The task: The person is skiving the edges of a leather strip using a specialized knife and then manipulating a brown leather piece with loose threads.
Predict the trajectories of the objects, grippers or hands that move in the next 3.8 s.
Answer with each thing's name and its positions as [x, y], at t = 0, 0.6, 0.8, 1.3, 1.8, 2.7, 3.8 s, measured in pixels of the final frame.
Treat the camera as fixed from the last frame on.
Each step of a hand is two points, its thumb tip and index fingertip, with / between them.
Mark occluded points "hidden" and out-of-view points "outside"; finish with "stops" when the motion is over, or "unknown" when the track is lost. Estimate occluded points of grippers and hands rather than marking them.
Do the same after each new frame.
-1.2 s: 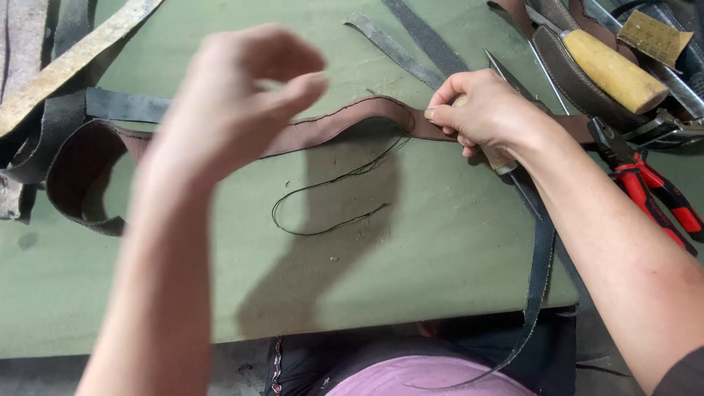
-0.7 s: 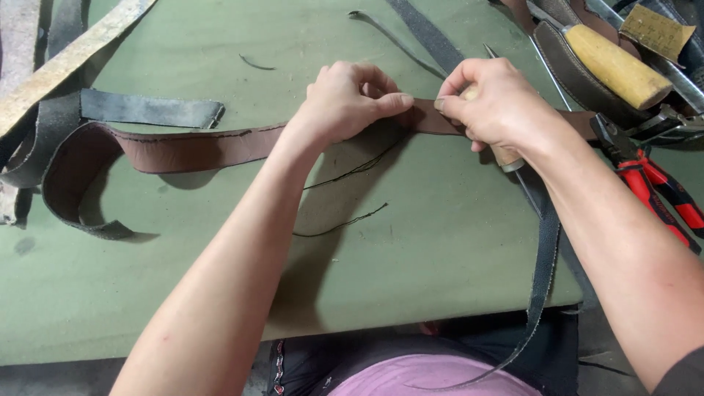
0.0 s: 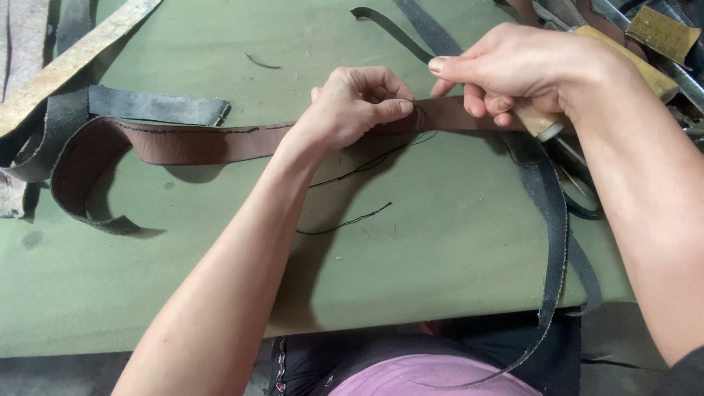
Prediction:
wooden-handled awl: [541, 124] [532, 118] [533, 119] [527, 122] [533, 111] [437, 83] [477, 113]
right hand: [433, 64]/[437, 100] [424, 76]/[433, 92] [423, 89]/[447, 97] [426, 85]/[435, 95] [438, 59]/[430, 71] [435, 81]/[429, 58] [466, 47]/[453, 32]

